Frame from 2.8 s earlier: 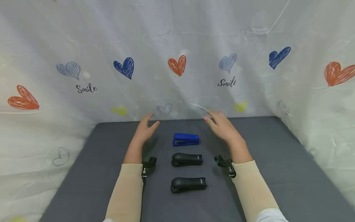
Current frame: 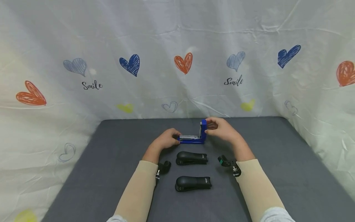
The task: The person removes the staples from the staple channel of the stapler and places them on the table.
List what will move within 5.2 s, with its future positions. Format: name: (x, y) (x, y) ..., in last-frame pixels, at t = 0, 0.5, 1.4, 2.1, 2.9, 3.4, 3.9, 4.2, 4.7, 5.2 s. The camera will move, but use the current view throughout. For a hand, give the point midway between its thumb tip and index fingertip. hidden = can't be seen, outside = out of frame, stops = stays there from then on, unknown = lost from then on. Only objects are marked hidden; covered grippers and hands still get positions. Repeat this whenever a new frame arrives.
right hand: (203, 127) (210, 128) (218, 133) (219, 135) (207, 129) (195, 134) (195, 138) (194, 138) (193, 137) (191, 134)

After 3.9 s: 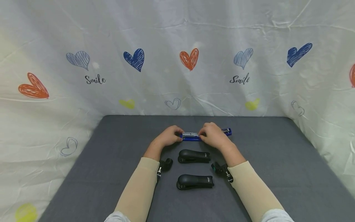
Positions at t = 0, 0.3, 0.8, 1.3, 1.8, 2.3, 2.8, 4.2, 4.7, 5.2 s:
silver staple strip: (194, 134) (194, 134) (193, 133) (193, 134) (194, 134) (194, 134) (198, 129) (225, 120) (238, 121) (240, 129)
right hand: (198, 137) (197, 137) (196, 135) (194, 132) (195, 133) (195, 133) (200, 129) (227, 119) (240, 121) (241, 129)

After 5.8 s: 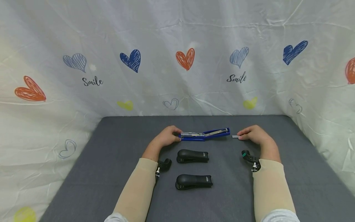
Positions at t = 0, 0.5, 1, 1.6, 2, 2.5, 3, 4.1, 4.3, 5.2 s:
right hand: (237, 136) (237, 135) (237, 126) (227, 116) (217, 115) (204, 118) (191, 127) (188, 138) (188, 137) (184, 132)

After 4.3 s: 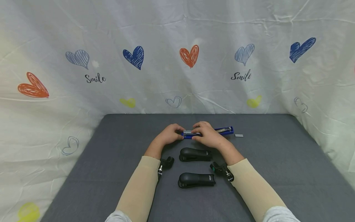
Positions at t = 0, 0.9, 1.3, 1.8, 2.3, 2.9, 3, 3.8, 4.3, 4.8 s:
silver staple strip: (187, 131) (187, 131) (187, 131) (187, 131) (191, 129) (200, 121) (203, 120) (231, 114) (248, 118) (252, 130)
right hand: (191, 136) (187, 131) (188, 130) (187, 130) (192, 128) (202, 121) (206, 119) (234, 113) (250, 119) (254, 128)

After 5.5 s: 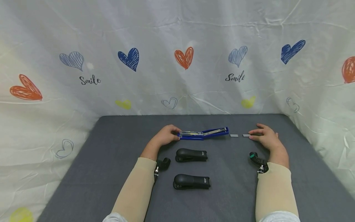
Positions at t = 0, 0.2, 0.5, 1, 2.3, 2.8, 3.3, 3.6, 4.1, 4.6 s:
black stapler: (191, 155) (191, 155) (191, 155) (191, 155) (194, 152) (199, 153) (205, 150) (205, 151) (204, 151) (202, 152)
left hand: (179, 135) (179, 135) (179, 135) (176, 149) (180, 157) (180, 156) stops
right hand: (249, 135) (248, 131) (241, 122) (205, 136) (198, 144) (213, 142) (229, 147) (228, 149) (222, 137) (202, 144)

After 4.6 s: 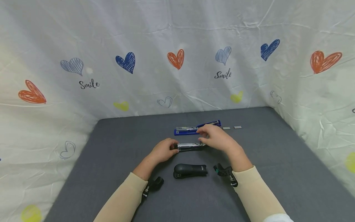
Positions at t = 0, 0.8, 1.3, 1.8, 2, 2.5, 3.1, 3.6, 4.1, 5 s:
silver staple strip: (189, 145) (189, 145) (188, 145) (187, 145) (188, 145) (186, 144) (187, 144) (194, 137) (206, 134) (227, 129)
right hand: (197, 136) (192, 148) (190, 145) (187, 143) (187, 144) (186, 143) (188, 143) (195, 137) (207, 134) (229, 130)

